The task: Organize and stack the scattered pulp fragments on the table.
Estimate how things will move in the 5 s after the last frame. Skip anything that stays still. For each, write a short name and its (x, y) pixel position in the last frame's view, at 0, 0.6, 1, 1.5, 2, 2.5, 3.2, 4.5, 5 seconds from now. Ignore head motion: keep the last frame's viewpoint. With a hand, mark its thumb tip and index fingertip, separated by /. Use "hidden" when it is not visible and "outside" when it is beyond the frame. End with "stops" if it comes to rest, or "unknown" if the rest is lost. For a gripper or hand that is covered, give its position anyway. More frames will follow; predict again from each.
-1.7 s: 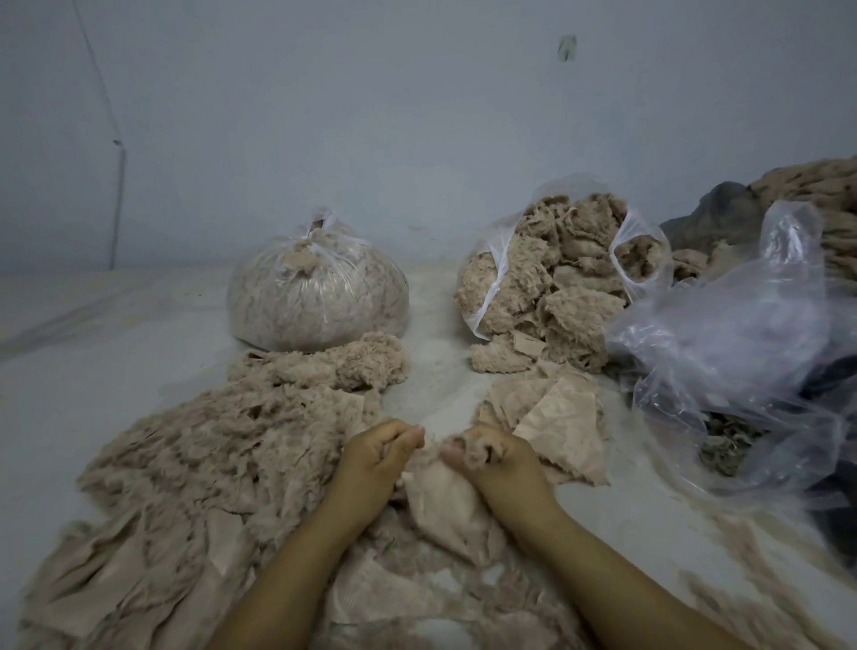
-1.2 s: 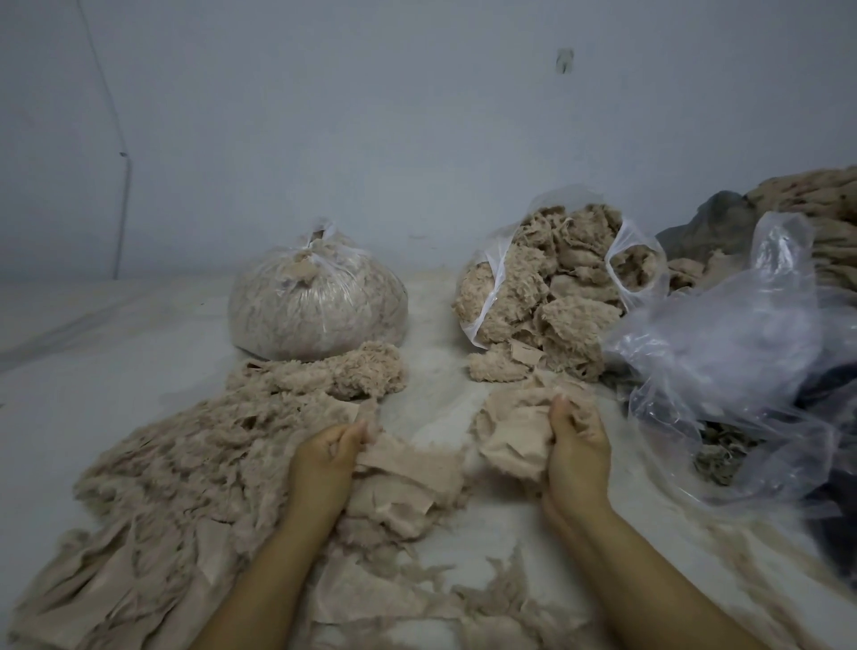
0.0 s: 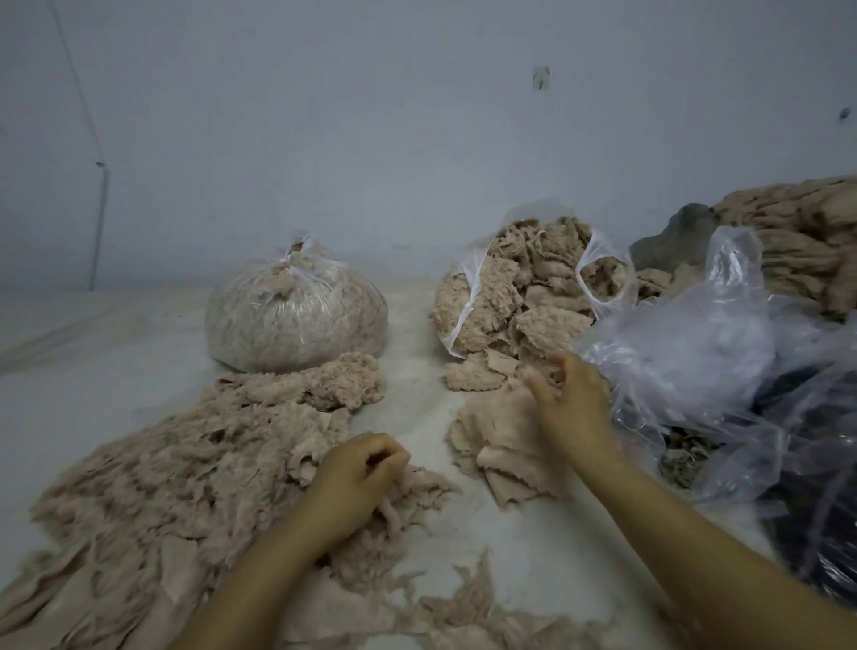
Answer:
ragged clump of pulp scraps: (395, 516) (376, 499) (376, 447) (392, 459) (399, 465) hidden hidden hidden hidden
beige pulp sheet fragment: hidden hidden hidden hidden hidden (411, 489) (408, 505) (390, 523) (407, 529)
left hand: (402, 448)/(408, 467) (322, 471)/(348, 477) (318, 416)/(320, 411) (365, 511)/(370, 507) (368, 499)/(366, 442) (376, 449)/(384, 455) (401, 477)/(406, 465) (373, 443)/(387, 468) (390, 451)/(392, 489)
right hand: (532, 370)/(540, 366) (426, 506)/(435, 514) (436, 398)/(430, 401) (434, 334)/(426, 327) (424, 419)/(431, 445) (395, 501)/(409, 463) (427, 463)/(426, 467) (393, 480)/(405, 493) (407, 461)/(402, 476)

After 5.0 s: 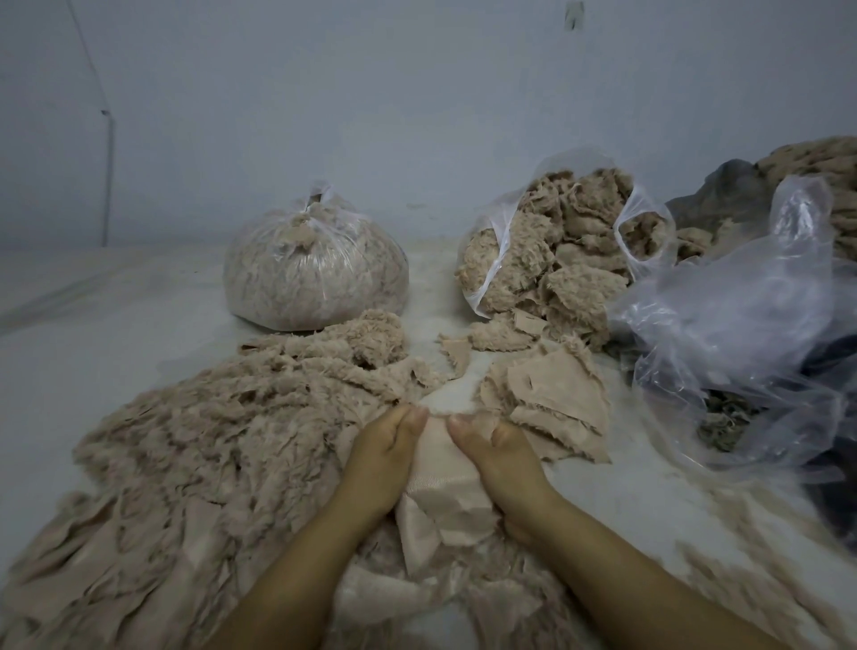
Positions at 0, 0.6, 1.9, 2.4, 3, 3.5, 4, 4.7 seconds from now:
beige pulp sheet fragment: (446, 482) (515, 406) (547, 378) (547, 378) hidden hidden hidden hidden
beige pulp sheet fragment: hidden (406, 510) (465, 460) (460, 444) (530, 377) (525, 385) (542, 388) (542, 388)
left hand: (424, 407)/(427, 444) (432, 415)/(438, 430) (397, 387)/(408, 405) (455, 386)/(463, 395) (486, 347)/(482, 361) (463, 383)/(469, 386) (335, 556)/(355, 464) (414, 479)/(415, 438)
right hand: (444, 417)/(437, 431) (530, 345)/(517, 365) (490, 422)/(495, 444) (506, 391)/(479, 421) (568, 339)/(565, 338) (532, 400)/(531, 378) (453, 514)/(440, 451) (431, 448)/(443, 465)

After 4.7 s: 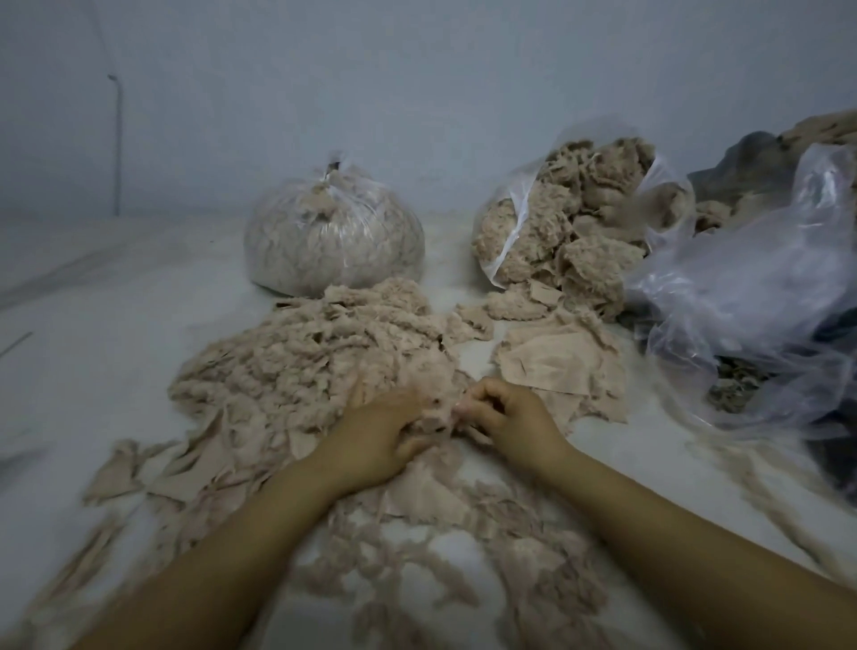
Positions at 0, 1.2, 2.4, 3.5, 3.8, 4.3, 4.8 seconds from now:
beige pulp sheet fragment: (437, 409) (515, 413) (554, 407) (553, 427) (518, 368) (474, 375) (497, 375)
left hand: (439, 432)/(438, 397) (486, 377)/(485, 400) (508, 380)/(500, 386) (538, 378)/(527, 391) (481, 330)/(481, 355) (439, 324)/(429, 347) (459, 312)/(465, 335)
right hand: (455, 404)/(466, 419) (520, 371)/(515, 381) (534, 354)/(528, 381) (537, 342)/(506, 366) (511, 382)/(519, 405) (508, 476)/(520, 475) (482, 454)/(484, 404)

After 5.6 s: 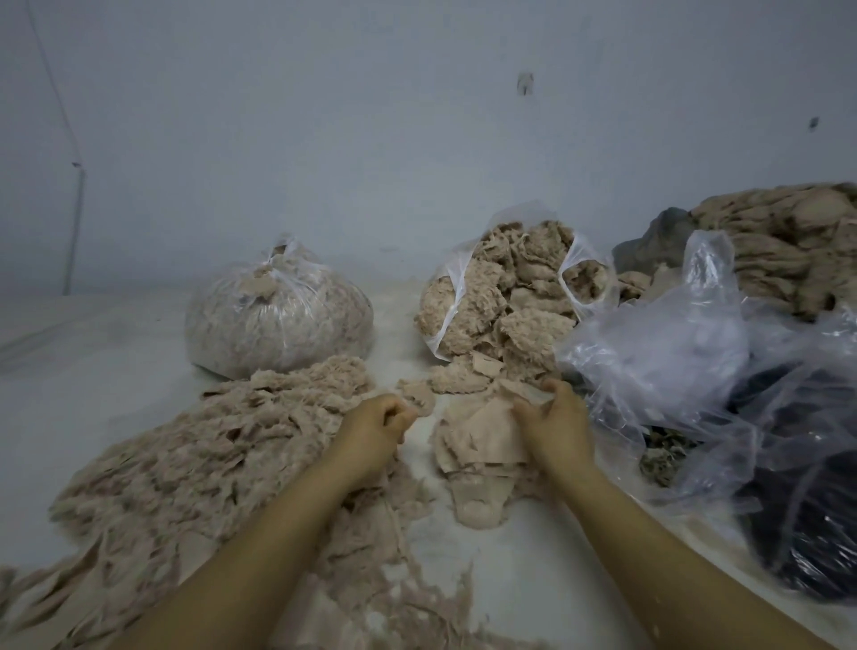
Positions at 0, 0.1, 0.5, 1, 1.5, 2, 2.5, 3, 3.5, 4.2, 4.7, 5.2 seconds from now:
beige pulp sheet fragment: (485, 432) (481, 432) (502, 430) stops
beige pulp sheet fragment: hidden hidden (355, 467) (396, 482) (399, 493) (402, 509) (389, 512) (364, 485) (351, 467) (388, 470) stops
beige pulp sheet fragment: hidden hidden hidden hidden hidden hidden hidden hidden hidden (383, 544) (399, 560) (395, 534)
left hand: (412, 406)/(407, 427) (399, 439)/(395, 445) (352, 461)/(345, 471) (369, 464)/(378, 467) (372, 441)/(375, 479) (402, 460)/(404, 480) (382, 448)/(413, 465) (348, 441)/(360, 444) (334, 422)/(346, 435) (390, 459)/(383, 476) (372, 439)/(355, 497) (353, 435)/(348, 469)
right hand: (518, 396)/(535, 390) (514, 407)/(522, 385) (436, 435)/(436, 425) (421, 435)/(423, 470) (431, 441)/(406, 462) (410, 475)/(412, 463) (408, 469)/(417, 454) (415, 464)/(418, 483) (412, 483)/(407, 499) (433, 473)/(424, 480) (401, 473)/(398, 495) (434, 450)/(426, 455)

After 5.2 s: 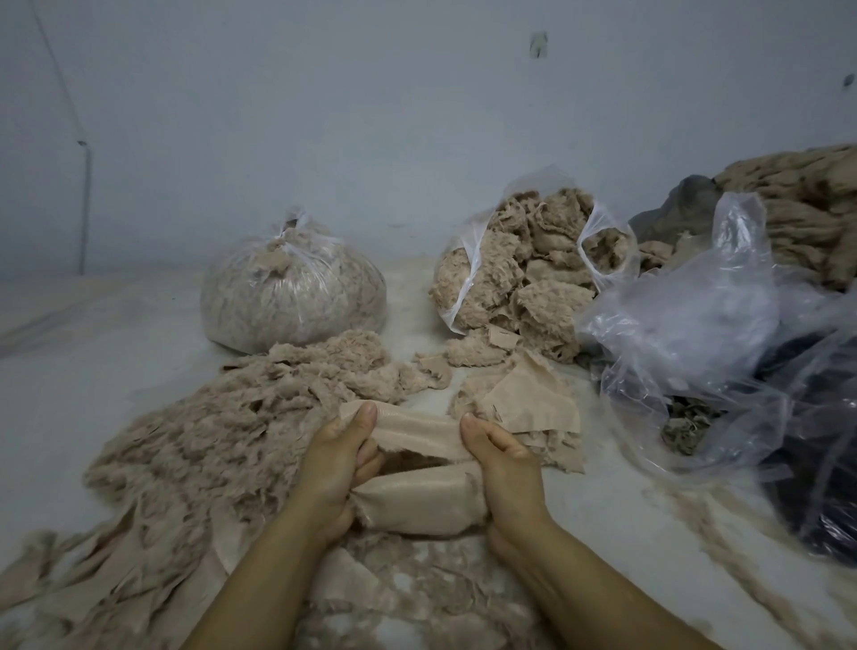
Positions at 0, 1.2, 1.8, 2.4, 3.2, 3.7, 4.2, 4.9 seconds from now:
beige pulp sheet fragment: (408, 432) (417, 449) (478, 379) (508, 393) stops
beige pulp sheet fragment: (419, 500) (393, 522) (402, 493) (412, 488) (430, 454) (454, 493) (412, 458) (421, 450)
left hand: (374, 405)/(371, 437) (398, 422)/(405, 446) (402, 383)/(407, 415) (411, 442)/(411, 399) (389, 406)/(403, 428) (448, 457)/(447, 436) (403, 414)/(417, 418) (404, 415)/(421, 411)
right hand: (456, 419)/(448, 423) (432, 424)/(409, 465) (517, 352)/(514, 347) (415, 457)/(426, 462) (483, 412)/(480, 435) (438, 424)/(427, 454) (417, 451)/(419, 463) (430, 432)/(435, 438)

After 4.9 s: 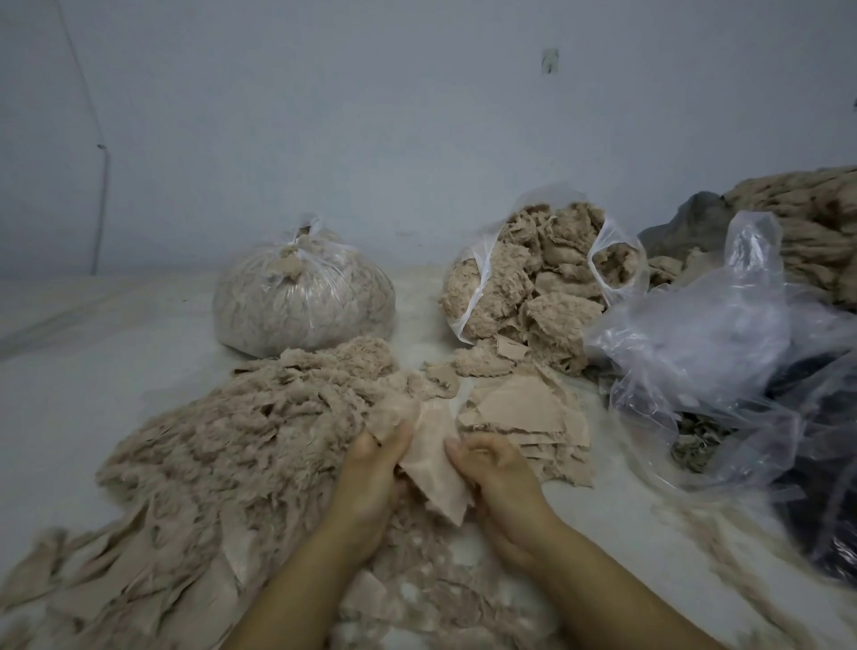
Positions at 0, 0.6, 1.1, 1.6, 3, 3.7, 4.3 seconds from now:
beige pulp sheet fragment: (431, 458) (488, 403) (519, 404) stops
beige pulp sheet fragment: hidden hidden (401, 467) (395, 464) (412, 470) (440, 476) (453, 496)
left hand: (415, 423)/(431, 420) (364, 410)/(379, 416) (384, 427)/(392, 441) (377, 463)/(384, 417) (354, 465)/(377, 444) (402, 486)/(405, 445) (381, 435)/(392, 405)
right hand: (441, 441)/(444, 447) (517, 385)/(504, 366) (411, 473)/(422, 459) (422, 429)/(415, 430) (436, 432)/(449, 458) (449, 420)/(457, 457) (442, 440)/(438, 446)

